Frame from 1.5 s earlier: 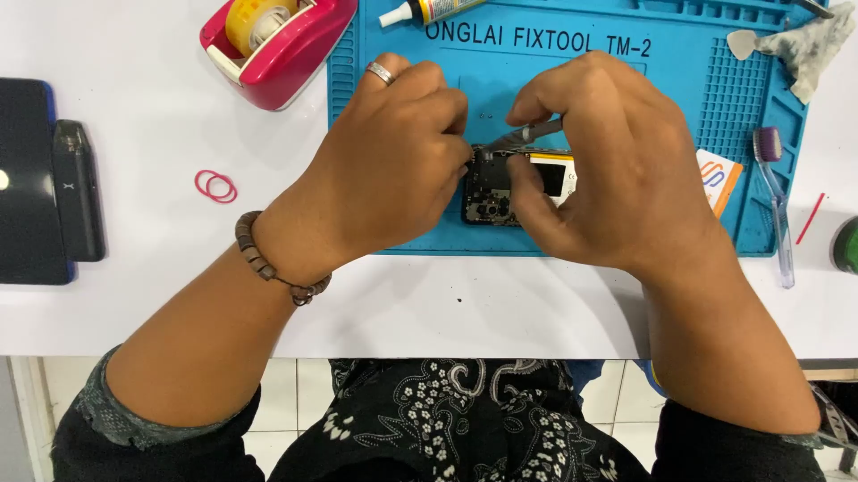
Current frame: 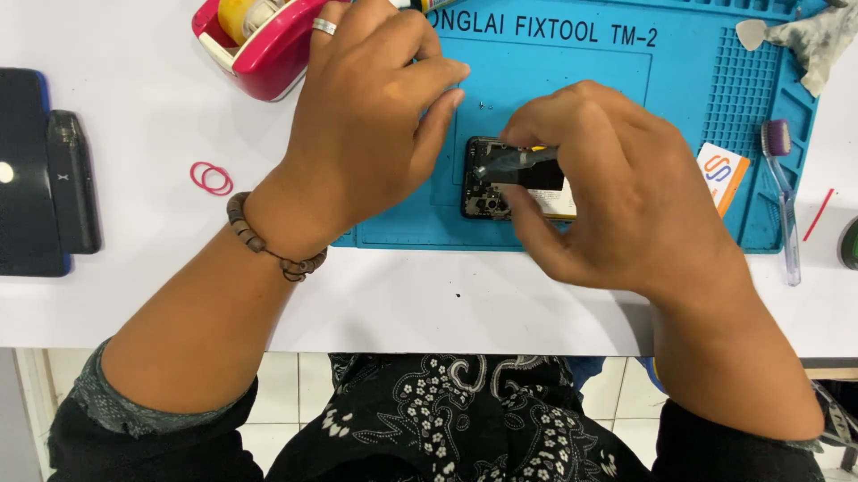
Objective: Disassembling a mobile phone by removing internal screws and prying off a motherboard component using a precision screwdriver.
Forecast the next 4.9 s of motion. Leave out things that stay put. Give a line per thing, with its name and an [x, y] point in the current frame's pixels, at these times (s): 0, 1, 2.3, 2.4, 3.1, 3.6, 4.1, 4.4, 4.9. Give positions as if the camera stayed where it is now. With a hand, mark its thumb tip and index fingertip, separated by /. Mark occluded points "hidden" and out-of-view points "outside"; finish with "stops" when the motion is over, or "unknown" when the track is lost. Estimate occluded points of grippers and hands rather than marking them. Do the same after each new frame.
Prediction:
silver precision screwdriver: [530, 158] [532, 156] [553, 143] [571, 138] [561, 151] [548, 178] stops
left hand: [453, 84]/[454, 82] [465, 160]/[474, 80] [448, 144]/[488, 104] [482, 160]/[489, 129] [484, 85]/[460, 112] [468, 93]/[464, 103] [477, 165]/[466, 180] [478, 159]/[470, 173] [482, 154]/[464, 170]
right hand: [513, 167]/[526, 138] [477, 159]/[537, 135] [515, 131]/[556, 121] [525, 123]/[568, 114] [539, 142]/[569, 129] [502, 163]/[560, 170] [511, 168]/[565, 176] [507, 197]/[563, 153] [502, 195]/[563, 155]

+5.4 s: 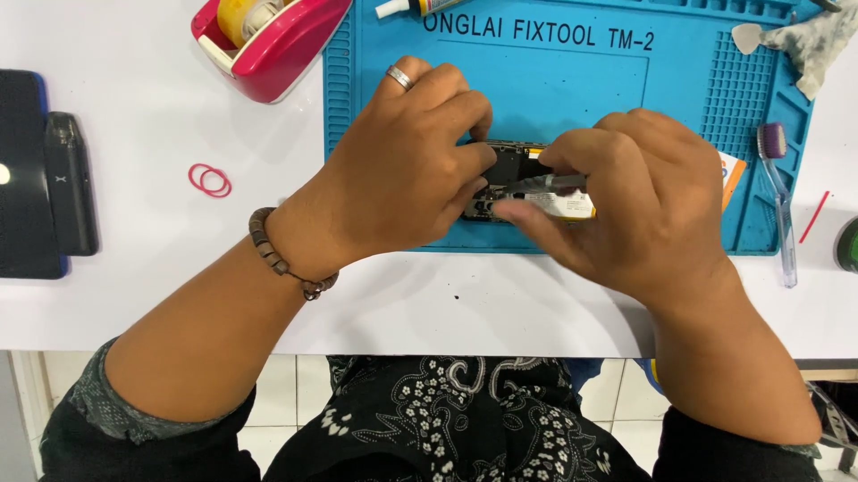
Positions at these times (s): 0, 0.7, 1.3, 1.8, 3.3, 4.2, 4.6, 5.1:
silver precision screwdriver: [550, 183] [548, 184] [596, 168] [585, 167] [573, 188] [575, 187] [573, 187] [604, 171]
left hand: [481, 152]/[463, 171] [480, 166]/[470, 168] [509, 163]/[494, 172] [486, 82]/[479, 100] [488, 167]/[497, 164] [490, 164]/[494, 162] [496, 170]/[497, 164] [508, 175]/[519, 169]
right hand: [495, 209]/[563, 157] [576, 199]/[547, 158] [572, 138]/[607, 150] [565, 145]/[598, 147] [600, 189]/[572, 171] [601, 196]/[572, 168] [590, 201]/[570, 169] [579, 147]/[615, 152]

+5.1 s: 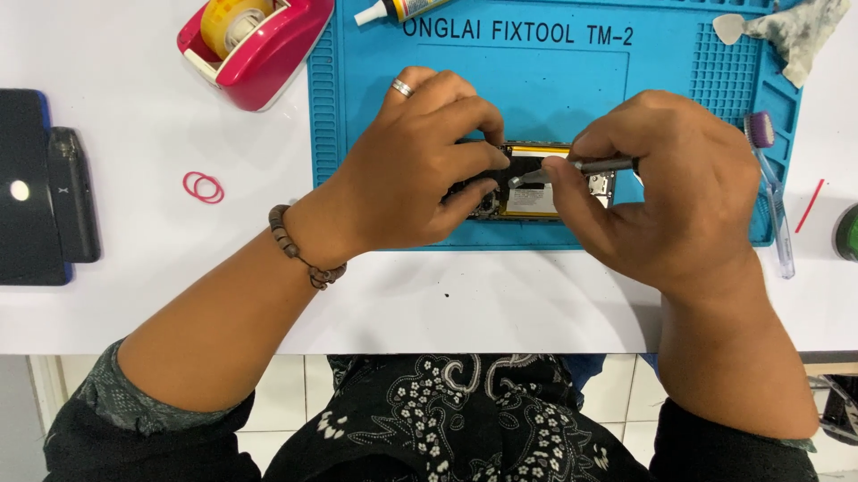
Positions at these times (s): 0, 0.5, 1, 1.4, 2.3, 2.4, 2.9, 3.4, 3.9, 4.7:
silver precision screwdriver: [581, 166] [562, 167] [555, 174] [567, 174] [548, 200] [548, 213] [548, 211] [539, 211] [539, 211] [557, 196]
left hand: [490, 173]/[500, 167] [470, 157]/[483, 156] [469, 161]/[484, 157] [494, 184]/[497, 176] [458, 92]/[457, 103] [439, 83]/[448, 86] [387, 98]/[405, 85] [394, 100]/[405, 88] [417, 108]/[427, 103] [478, 204]/[497, 187]
right hand: [556, 143]/[590, 147] [530, 152]/[574, 151] [523, 179]/[561, 157] [534, 161]/[577, 158] [496, 199]/[560, 187] [497, 196]/[557, 207] [510, 193]/[554, 201] [531, 185]/[542, 205] [568, 217]/[529, 194] [522, 192]/[562, 187]

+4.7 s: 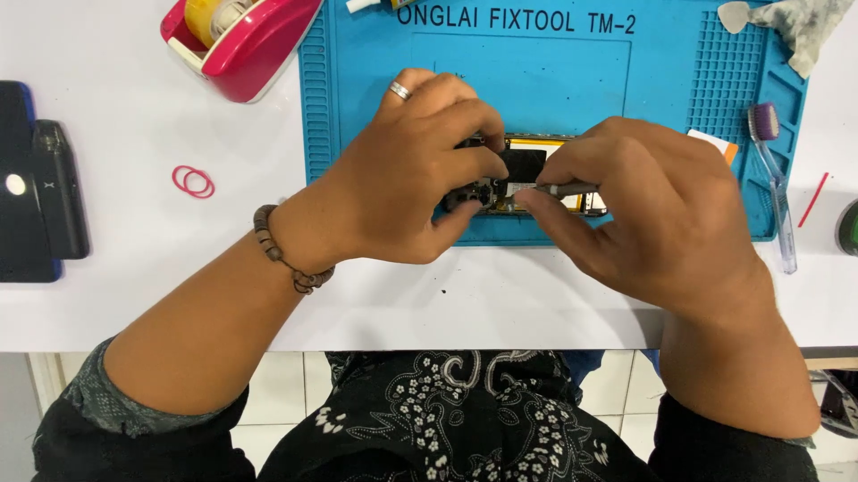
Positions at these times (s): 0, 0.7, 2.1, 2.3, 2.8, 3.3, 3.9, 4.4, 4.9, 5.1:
silver precision screwdriver: [558, 190] [742, 117] [648, 170] [677, 163] [666, 172] [683, 163] [686, 158] [760, 120] [655, 144] [666, 136]
left hand: [476, 198]/[495, 181] [478, 73]/[473, 78] [468, 96]/[458, 99] [468, 98]/[460, 101] [475, 98]/[463, 104] [478, 105]/[467, 109] [480, 110]/[469, 111] [496, 141]/[488, 135] [528, 178]/[514, 191] [495, 151]/[473, 170]
right hand: [521, 186]/[562, 181] [707, 92]/[758, 95] [666, 162]/[678, 176] [600, 196]/[693, 146] [653, 147]/[685, 168] [694, 186]/[692, 133] [692, 177]/[691, 134] [759, 79]/[825, 81] [656, 118]/[706, 113] [671, 105]/[718, 104]

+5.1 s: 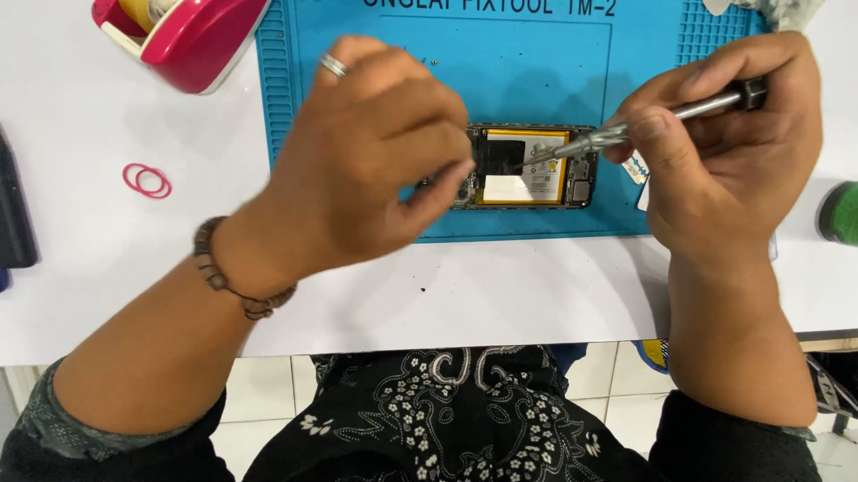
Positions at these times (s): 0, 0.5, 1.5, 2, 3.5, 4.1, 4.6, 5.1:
silver precision screwdriver: [643, 126] [606, 135] [531, 163] [506, 165] [470, 170] [550, 116] [512, 175] [571, 123]
left hand: [466, 144]/[442, 165] [314, 122]/[294, 159] [421, 204]/[398, 145] [424, 199]/[392, 148] [363, 76]/[351, 110] [446, 142]/[435, 137] [418, 50]/[419, 68] [364, 79]/[367, 88]
right hand: [647, 94]/[696, 91] [600, 119]/[661, 107] [492, 155]/[541, 144] [462, 151]/[515, 157] [472, 163]/[466, 154] [526, 87]/[581, 84] [484, 162]/[519, 154] [549, 93]/[599, 96]

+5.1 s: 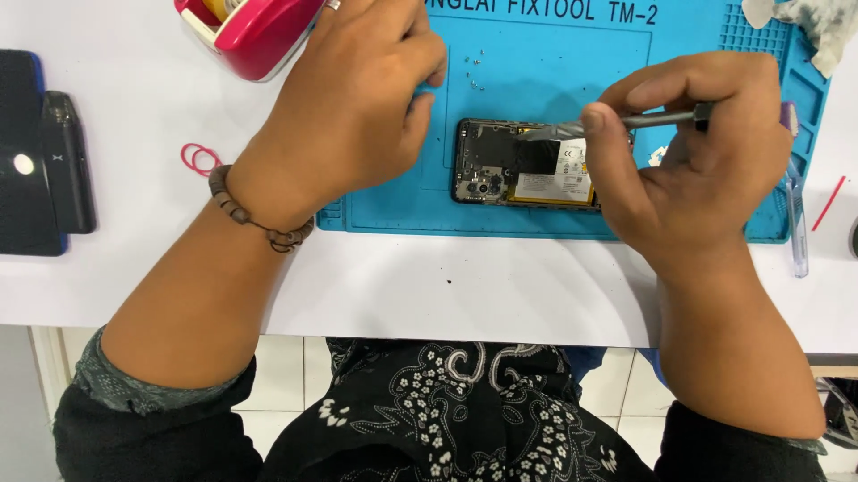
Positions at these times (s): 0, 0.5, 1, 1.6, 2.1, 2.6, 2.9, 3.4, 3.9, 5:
silver precision screwdriver: [617, 123] [787, 93] [694, 136] [638, 155] [749, 131] [708, 146] [693, 152] [699, 147] [697, 154] [697, 145]
left hand: [414, 76]/[418, 85] [376, 80]/[406, 91] [510, 127]/[503, 38] [511, 117]/[482, 68] [529, 130]/[535, 36] [502, 122]/[520, 53] [498, 109]/[507, 47] [492, 107]/[501, 56] [493, 111]/[499, 66] [489, 113]/[495, 74]
right hand: [596, 94]/[647, 97] [795, 49]/outside [721, 125]/[790, 125] [618, 165]/[708, 189] [703, 115]/[782, 113] [674, 135]/[735, 130] [625, 155]/[721, 142] [688, 152]/[716, 119] [640, 143]/[721, 148] [668, 150]/[716, 120]

